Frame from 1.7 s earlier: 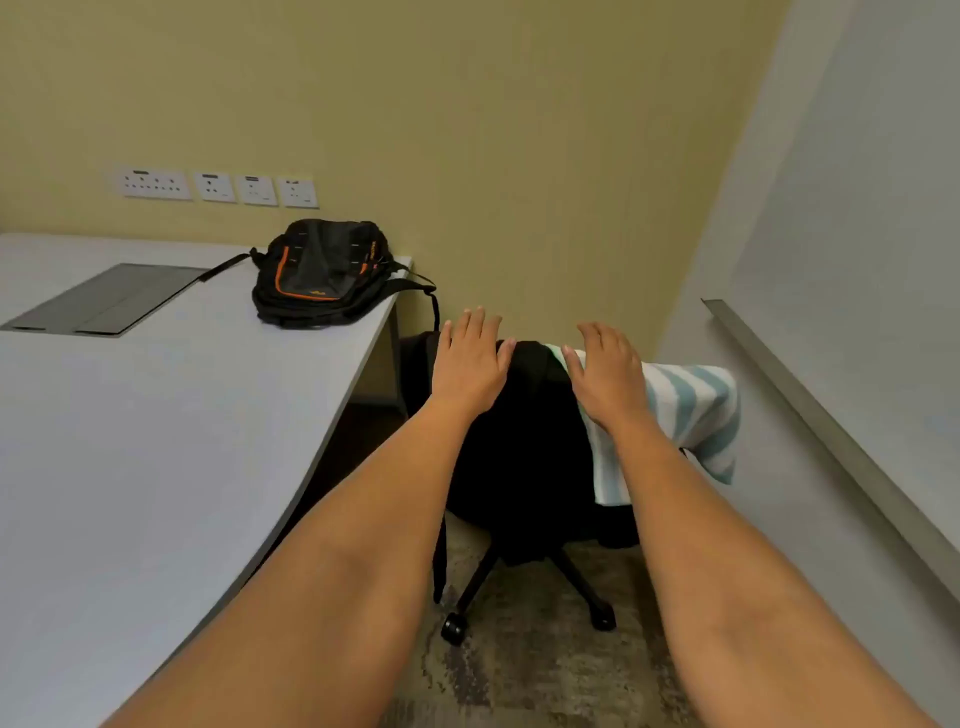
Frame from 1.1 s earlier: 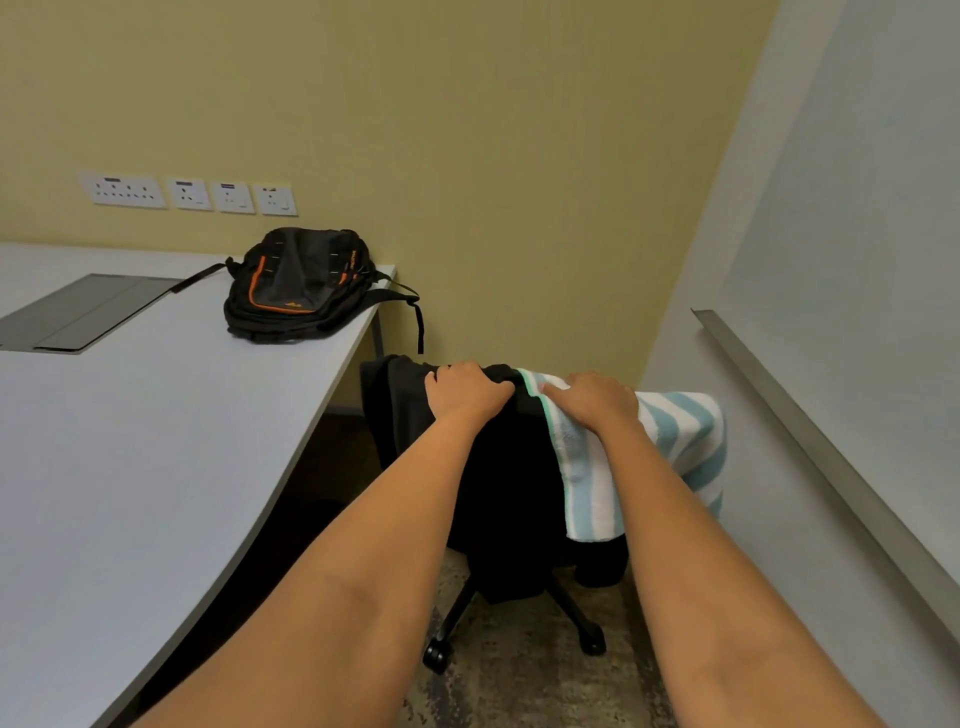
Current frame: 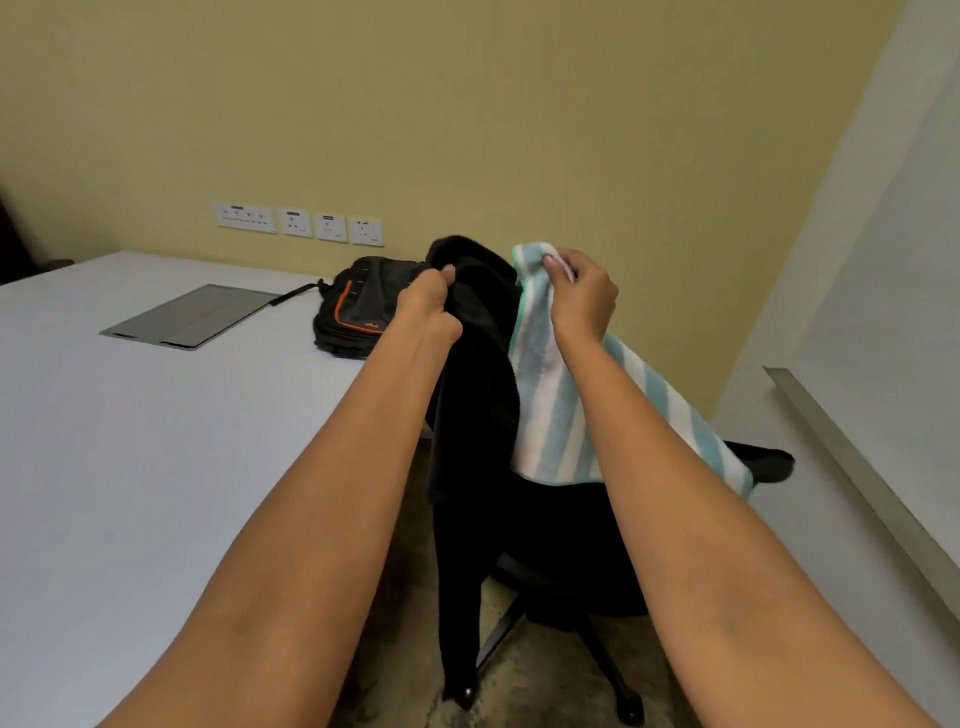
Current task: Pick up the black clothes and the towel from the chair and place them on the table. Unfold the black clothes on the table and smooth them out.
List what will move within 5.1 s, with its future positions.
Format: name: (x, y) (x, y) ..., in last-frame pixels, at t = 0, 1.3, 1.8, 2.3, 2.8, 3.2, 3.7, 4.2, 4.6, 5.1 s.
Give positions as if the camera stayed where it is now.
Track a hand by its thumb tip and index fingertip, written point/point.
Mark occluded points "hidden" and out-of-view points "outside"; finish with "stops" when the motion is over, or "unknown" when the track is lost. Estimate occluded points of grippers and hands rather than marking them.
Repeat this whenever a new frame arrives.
black long-sleeved shirt: (474, 405) (139, 413) (188, 444) (187, 453) (159, 450) (122, 396) (143, 400) (146, 408) (124, 399) (116, 410)
blue and white striped towel: (578, 398) (212, 333) (259, 401) (279, 386) stops
left hand: (457, 274)/(450, 276) (60, 285)/(55, 290) (130, 369)/(111, 367) (143, 421)/(101, 405) (153, 469)/(107, 453) (107, 421)/(74, 402) (87, 406)/(54, 413) (76, 396)/(64, 407) (14, 383)/(9, 390) (24, 407)/(6, 401)
right hand: (552, 257)/(550, 256) (183, 232)/(187, 235) (210, 357)/(212, 353) (215, 409)/(239, 398) (215, 494)/(215, 460) (134, 338)/(108, 332) (183, 361)/(169, 346) (126, 363)/(152, 383) (133, 349)/(137, 356) (126, 365)/(123, 366)

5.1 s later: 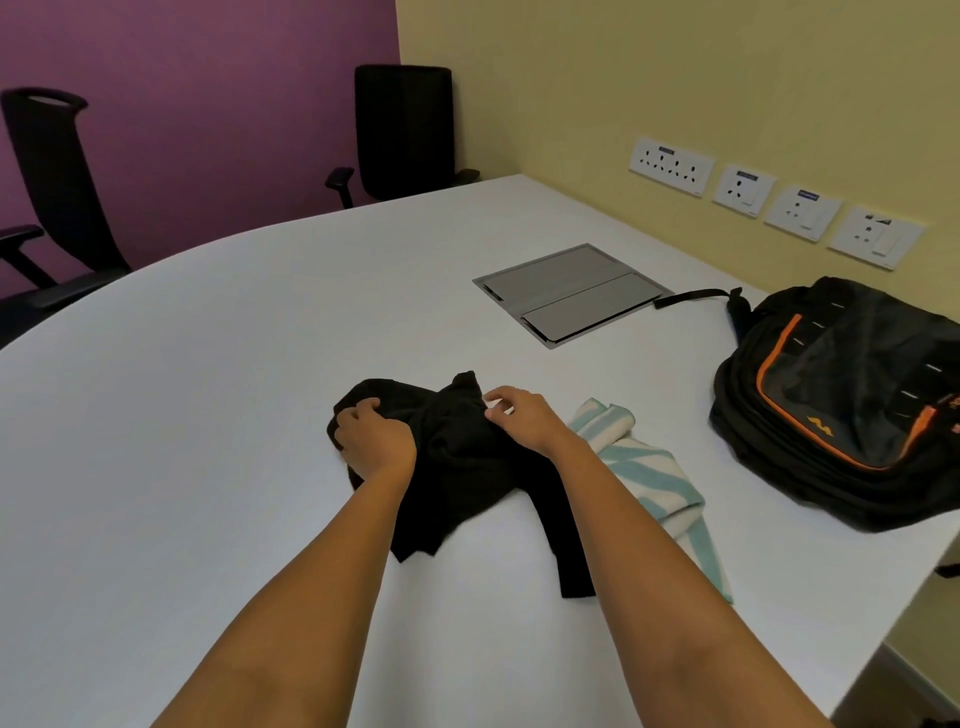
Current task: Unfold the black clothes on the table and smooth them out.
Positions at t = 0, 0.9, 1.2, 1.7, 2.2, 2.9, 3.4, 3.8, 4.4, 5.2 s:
black long-sleeved shirt: (458, 458) (445, 449) (436, 443) (479, 447) (461, 459) (498, 422) (526, 438) (530, 461) (557, 425) (495, 269)
blue and white striped towel: (648, 480) (613, 369) (627, 370) (644, 376) stops
left hand: (380, 425)/(371, 402) (492, 391)/(477, 387) (486, 392)/(473, 388) (442, 419)/(418, 413) (409, 447)/(414, 458) (399, 394)/(407, 401) (343, 355)/(330, 364) (542, 378)/(532, 359) (505, 364)/(501, 357) (301, 217)/(274, 194)
right hand: (489, 409)/(485, 399) (642, 329)/(629, 326) (634, 371)/(633, 343) (489, 414)/(495, 418) (467, 393)/(474, 391) (521, 222)/(516, 240) (597, 333)/(581, 313) (550, 364)/(543, 347) (588, 258)/(583, 255) (707, 153)/(678, 140)

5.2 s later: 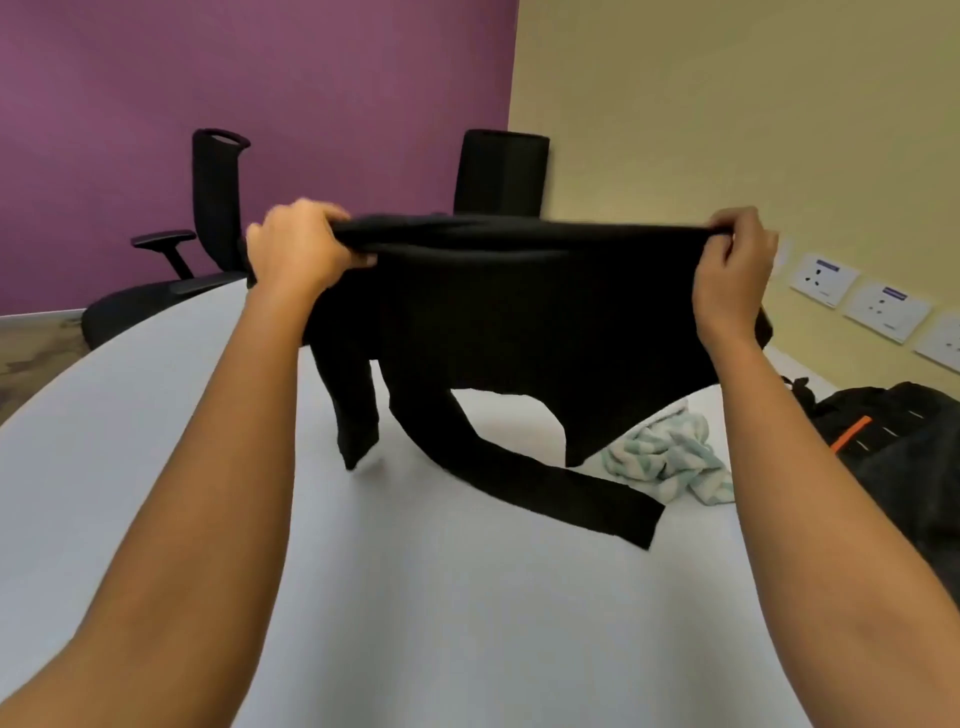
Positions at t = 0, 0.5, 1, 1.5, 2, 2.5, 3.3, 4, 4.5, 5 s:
black long-sleeved shirt: (518, 315) (494, 529) (497, 523) (492, 513) (497, 500) (491, 469) (486, 505) (501, 510) (478, 526) (456, 537)
left hand: (367, 251)/(352, 232) (395, 535)/(374, 531) (431, 399)/(415, 394) (400, 397)/(403, 409) (395, 388)/(393, 435) (343, 334)/(353, 332) (380, 522)/(362, 502) (353, 567)/(319, 576) (302, 588)/(268, 565) (208, 606)/(200, 612)
right hand: (727, 240)/(701, 226) (622, 496)/(615, 515) (581, 413)/(578, 405) (533, 430)/(529, 415) (573, 362)/(571, 363) (584, 353)/(592, 361) (622, 516)/(636, 493) unknown

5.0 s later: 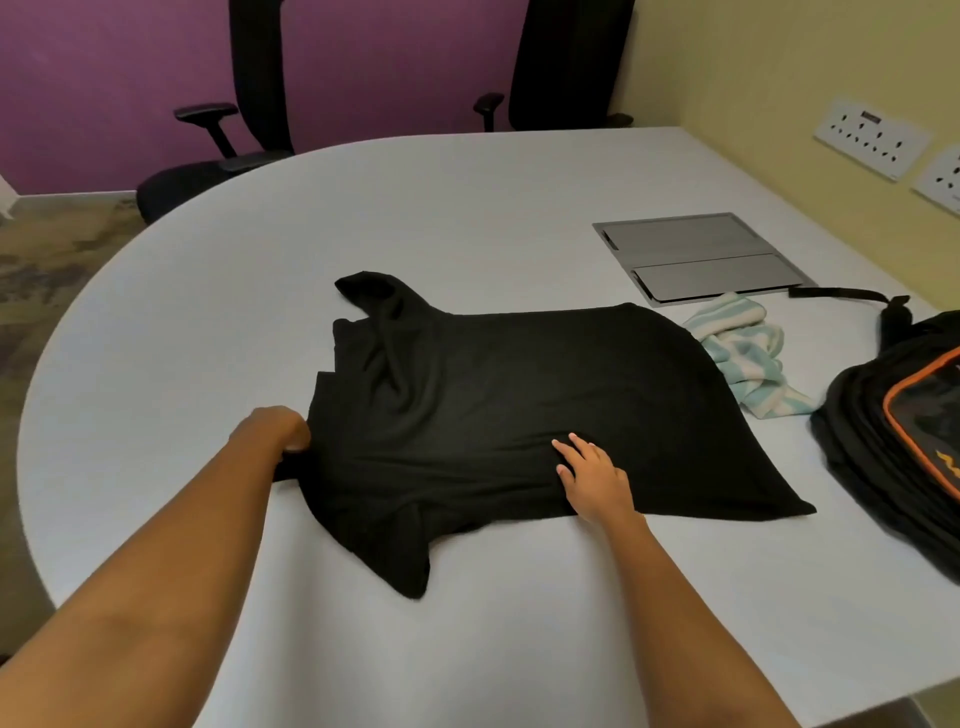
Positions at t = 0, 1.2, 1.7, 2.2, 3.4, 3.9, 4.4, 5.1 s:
black long-sleeved shirt: (518, 417) (528, 419) (543, 413) (529, 397) (526, 429) (538, 436) (549, 448) (549, 442)
left hand: (292, 452)/(286, 456) (329, 400)/(328, 400) (351, 391)/(339, 385) (220, 428)/(209, 440) (300, 532)/(284, 547) (371, 562)/(345, 553) (378, 478)/(365, 449) (394, 497)/(392, 509)
right hand: (560, 462)/(557, 435) (436, 395)/(446, 375) (431, 383)/(435, 366) (450, 352)/(451, 345) (579, 500)/(572, 475) (641, 522)/(619, 506) (684, 530)/(683, 492) (662, 530)/(694, 497)

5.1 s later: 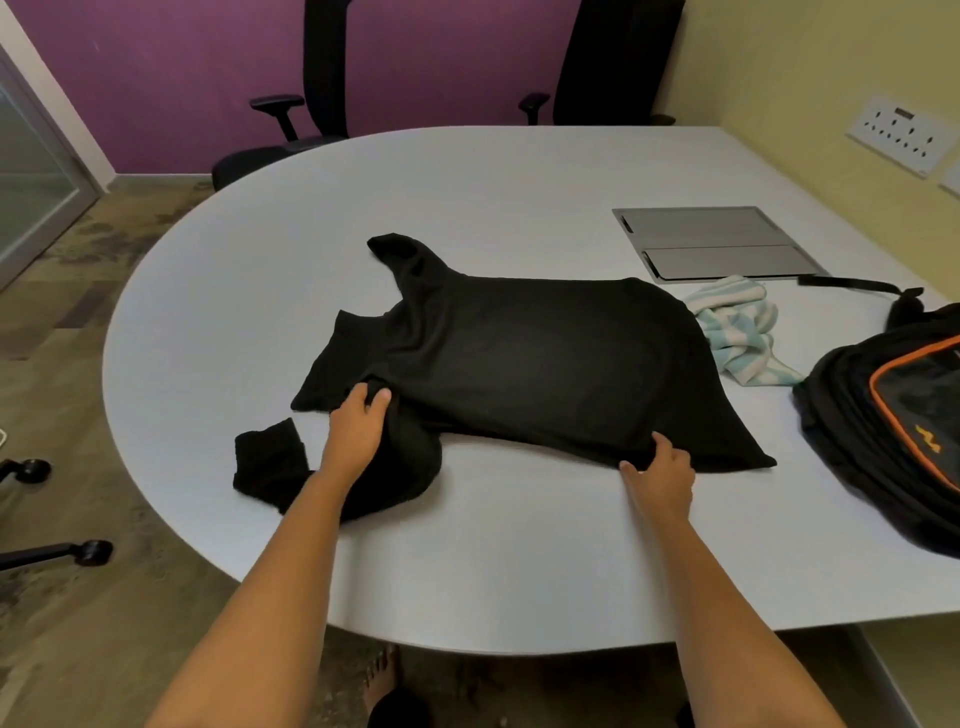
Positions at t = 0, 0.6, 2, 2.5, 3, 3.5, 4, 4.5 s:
black long-sleeved shirt: (525, 368) (519, 394) (528, 385) (526, 379) (528, 382) (527, 374) (512, 377) (505, 378)
left hand: (385, 390)/(384, 404) (361, 478)/(328, 474) (455, 341)/(450, 345) (440, 295)/(421, 285) (430, 281)/(414, 272) (412, 266)/(408, 252) (383, 277)/(384, 281) (328, 323)/(314, 336)
right hand: (624, 461)/(660, 437) (696, 475)/(688, 480) (711, 364)/(722, 351) (666, 298)/(678, 293) (641, 282)/(653, 295) (670, 279)/(668, 260) (598, 296)/(605, 284) (584, 310)/(594, 292)

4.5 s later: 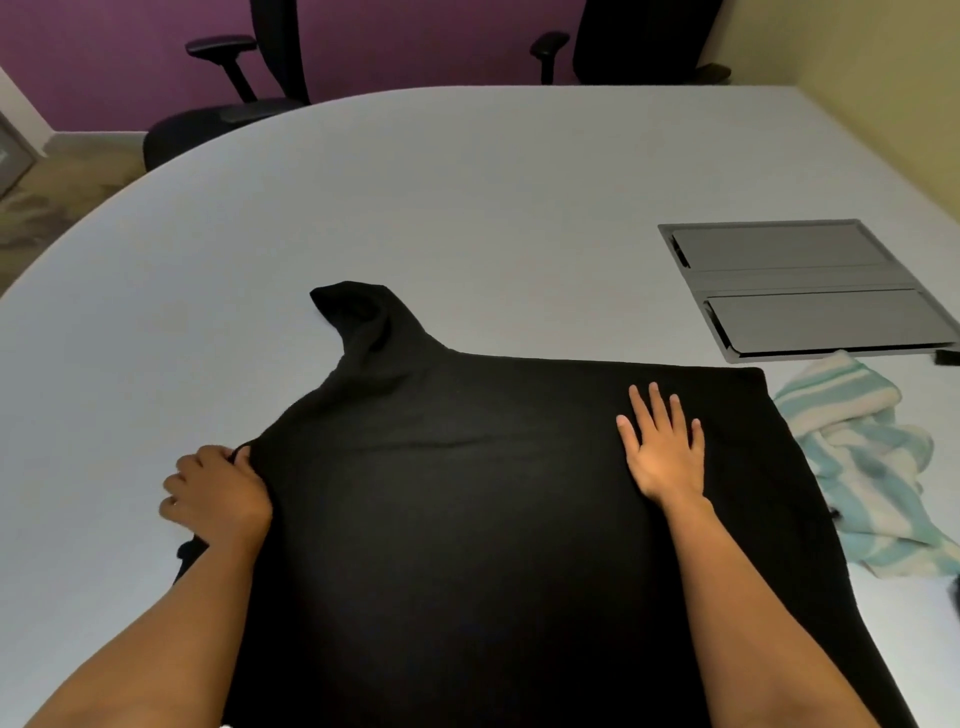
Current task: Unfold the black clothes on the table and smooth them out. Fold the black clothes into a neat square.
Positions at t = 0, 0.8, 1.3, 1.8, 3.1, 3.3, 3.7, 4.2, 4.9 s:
black long-sleeved shirt: (502, 540) (520, 502) (514, 491) (496, 502) (499, 534) (503, 537) (519, 527) (538, 516) (550, 618)
left hand: (233, 453)/(215, 467) (380, 301)/(335, 290) (380, 267)/(379, 216) (425, 316)/(433, 311) (267, 185)/(316, 193) (278, 395)/(291, 402) (409, 371)/(390, 367) (402, 379)/(407, 352) (370, 445)/(417, 428)
right hand: (623, 419)/(638, 385) (678, 365)/(676, 346) (628, 303)/(627, 292) (504, 310)/(504, 304) (535, 326)/(530, 309) (601, 370)/(597, 355) (678, 385)/(675, 352) (689, 391)/(682, 355) (768, 492)/(747, 482)

